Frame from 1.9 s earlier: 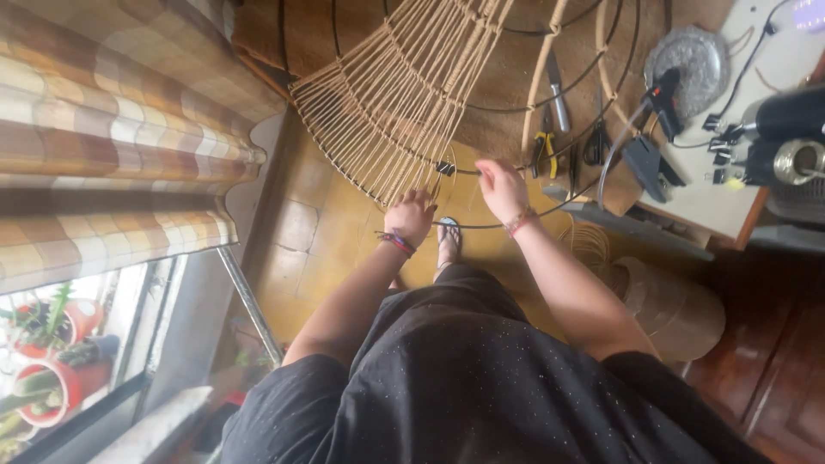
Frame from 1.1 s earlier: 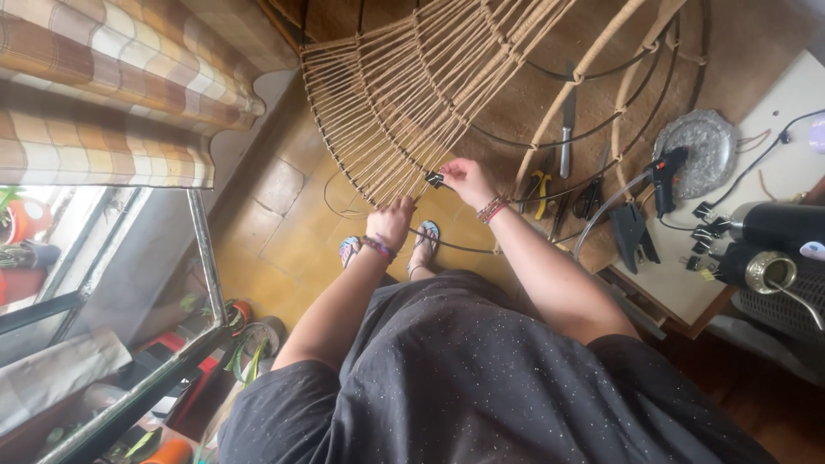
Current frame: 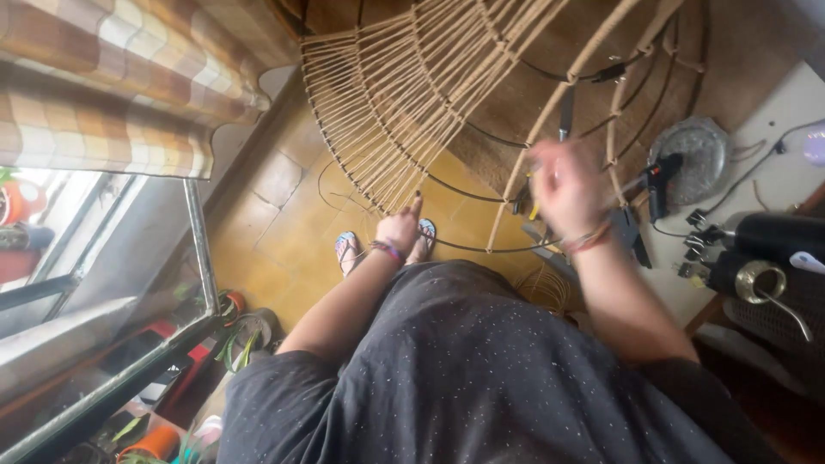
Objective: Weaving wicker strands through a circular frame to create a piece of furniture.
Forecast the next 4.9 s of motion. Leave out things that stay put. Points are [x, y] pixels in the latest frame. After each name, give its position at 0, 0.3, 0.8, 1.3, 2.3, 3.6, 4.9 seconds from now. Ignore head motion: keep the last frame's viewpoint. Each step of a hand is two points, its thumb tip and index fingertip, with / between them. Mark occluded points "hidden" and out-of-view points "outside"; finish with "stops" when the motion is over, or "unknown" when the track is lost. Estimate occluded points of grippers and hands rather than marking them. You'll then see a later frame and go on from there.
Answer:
long tan wicker strand: [415, 206] [434, 183] [455, 154] [503, 115] [389, 270] [390, 257] [400, 250]
left hand: [416, 220]/[421, 197] [446, 204]/[443, 178] [462, 172]/[460, 172] [473, 114]/[470, 120] [408, 216]/[414, 227] [403, 224]/[410, 233] [409, 214]/[414, 227]
right hand: [544, 158]/[538, 146] [443, 169]/[441, 181] [499, 104]/[495, 107] [488, 141]/[484, 132] [401, 284]/[402, 293] [403, 273]/[403, 281] [407, 267]/[404, 274]

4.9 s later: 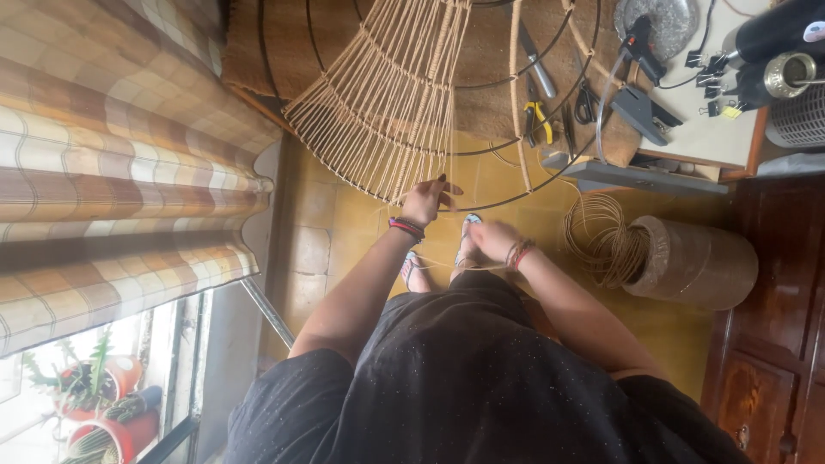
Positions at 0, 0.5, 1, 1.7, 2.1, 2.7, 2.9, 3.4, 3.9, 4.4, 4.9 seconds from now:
long tan wicker strand: [458, 217] [472, 224] [470, 170] [469, 84] [481, 38] [485, 86] [484, 120] [504, 148] [487, 161] [483, 128] [472, 143]
left hand: [450, 179]/[459, 190] [437, 190]/[437, 154] [448, 183]/[448, 140] [486, 145]/[487, 123] outside [468, 144]/[468, 161] [452, 145]/[459, 164] [472, 164]/[458, 158] [458, 170]/[444, 153] [462, 162]/[454, 150] [462, 152]/[468, 152]
right hand: [472, 228]/[472, 237] [483, 217]/[484, 223] [498, 104]/[486, 90] [473, 35]/[470, 28] [487, 31]/[479, 35] [505, 1]/[487, 30] [527, 37]/[501, 57] [488, 181]/[480, 161] [507, 146]/[487, 141] [513, 147]/[495, 151] [493, 192]/[491, 201]

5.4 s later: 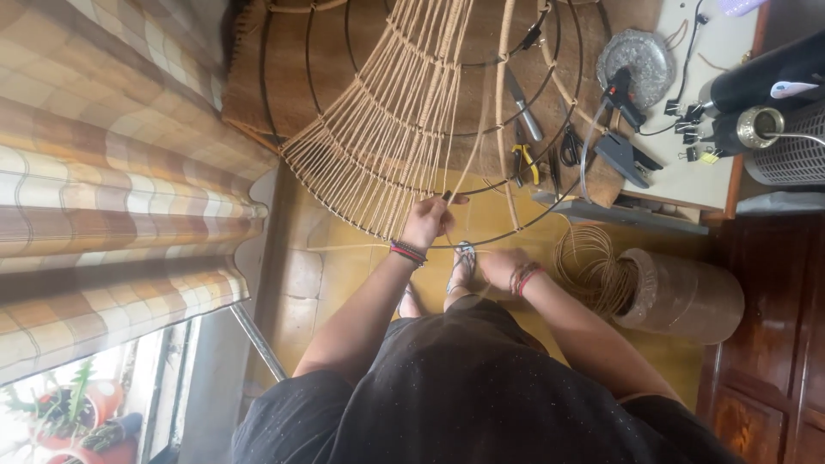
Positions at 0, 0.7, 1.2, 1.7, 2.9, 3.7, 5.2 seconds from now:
long tan wicker strand: [454, 242] [476, 219] [448, 151] [463, 143] [452, 227] [450, 228] [450, 262]
left hand: [452, 201]/[458, 202] [438, 191]/[447, 168] [450, 183]/[445, 157] [489, 177]/[486, 162] [440, 248]/[429, 244] [443, 234]/[438, 260] [439, 242]/[442, 250]
right hand: [481, 255]/[485, 267] [497, 237]/[496, 235] [458, 136]/[451, 132] [466, 106]/[480, 107] [478, 212]/[472, 208] [464, 240]/[453, 233] [468, 282]/[468, 289]

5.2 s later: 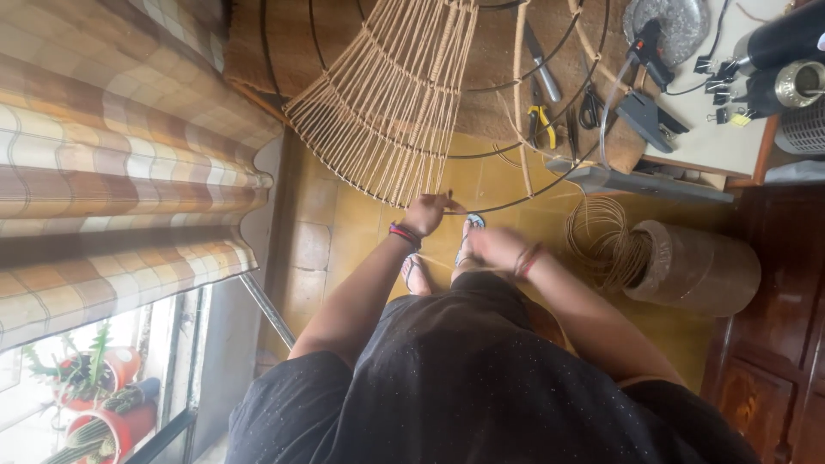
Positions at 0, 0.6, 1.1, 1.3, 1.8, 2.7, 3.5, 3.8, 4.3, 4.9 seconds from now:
long tan wicker strand: [462, 219] [462, 194] [464, 159] [466, 214] [446, 167] [479, 180] [452, 229] [449, 253] [451, 262] [457, 239]
left hand: [449, 199]/[452, 208] [422, 200]/[429, 192] [434, 200]/[443, 181] [438, 195]/[444, 180] [451, 196]/[440, 169] [446, 161]/[460, 155] [454, 241]/[449, 242] [441, 232]/[448, 242] [450, 234]/[455, 249] [457, 252]/[449, 252]
right hand: [481, 239]/[480, 246] [494, 199]/[488, 204] [475, 129]/[477, 139] [479, 222]/[482, 223] [452, 152]/[451, 157] [481, 194]/[471, 195] [464, 244]/[461, 237] [468, 274]/[469, 282] [470, 279]/[467, 287] [469, 252]/[462, 253]

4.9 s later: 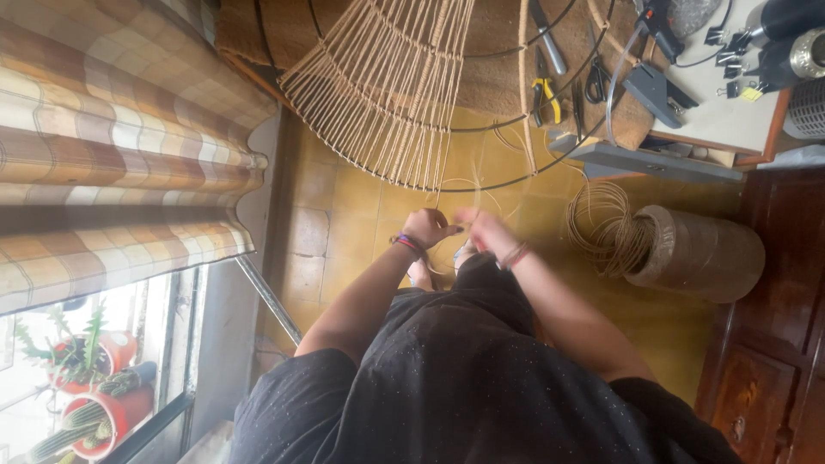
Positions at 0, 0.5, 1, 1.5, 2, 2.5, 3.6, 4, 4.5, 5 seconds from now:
long tan wicker strand: [458, 213] [454, 218] [457, 229] [454, 234] [463, 187] [454, 204] [446, 173] [459, 251] [459, 222] [467, 221]
left hand: [458, 226]/[450, 228] [454, 233]/[441, 228] [446, 226]/[440, 225] [447, 225]/[439, 221] [434, 206]/[446, 208] [440, 199]/[451, 202] [453, 175]/[445, 163] [433, 212]/[445, 207] [450, 222]/[443, 235] [453, 222]/[446, 233]
right hand: [470, 226]/[463, 227] [475, 199]/[464, 192] [478, 191]/[464, 192] [476, 209]/[473, 218] [477, 130]/[473, 141] [489, 217]/[478, 203] [448, 176]/[449, 168] [479, 242]/[469, 244] [467, 244]/[467, 242] [476, 236]/[467, 229]

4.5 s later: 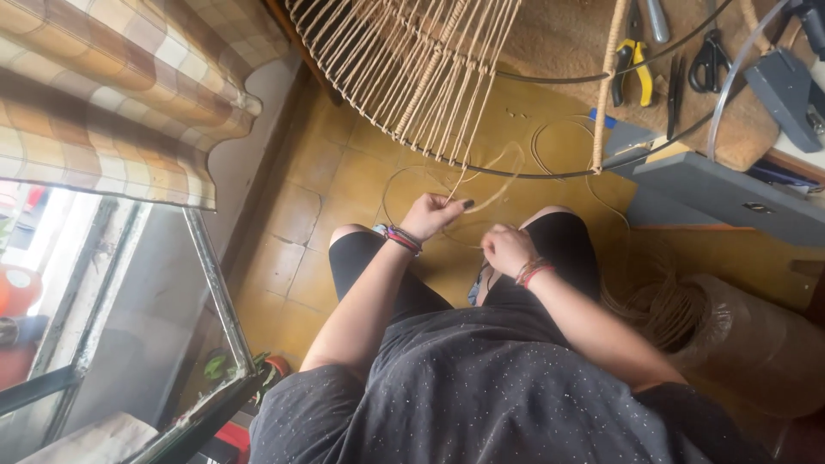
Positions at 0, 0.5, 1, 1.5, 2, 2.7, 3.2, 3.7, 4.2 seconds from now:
long tan wicker strand: [480, 209] [491, 210] [481, 169] [480, 239] [463, 243] [476, 192] [473, 178] [463, 206] [486, 100]
left hand: [468, 201]/[454, 220] [472, 205]/[458, 221] [469, 213]/[447, 216] [463, 207]/[452, 206] [467, 200]/[457, 214] [469, 202]/[461, 217] [466, 180]/[471, 200] [470, 141]/[465, 157] [490, 162]/[481, 161]
right hand: [484, 244]/[483, 243] [499, 234]/[488, 222] [506, 214]/[494, 195] [513, 217]/[498, 220] [498, 237]/[486, 239] [513, 218]/[494, 204] [478, 193]/[480, 198] [497, 233]/[499, 240] [499, 84]/[498, 80]

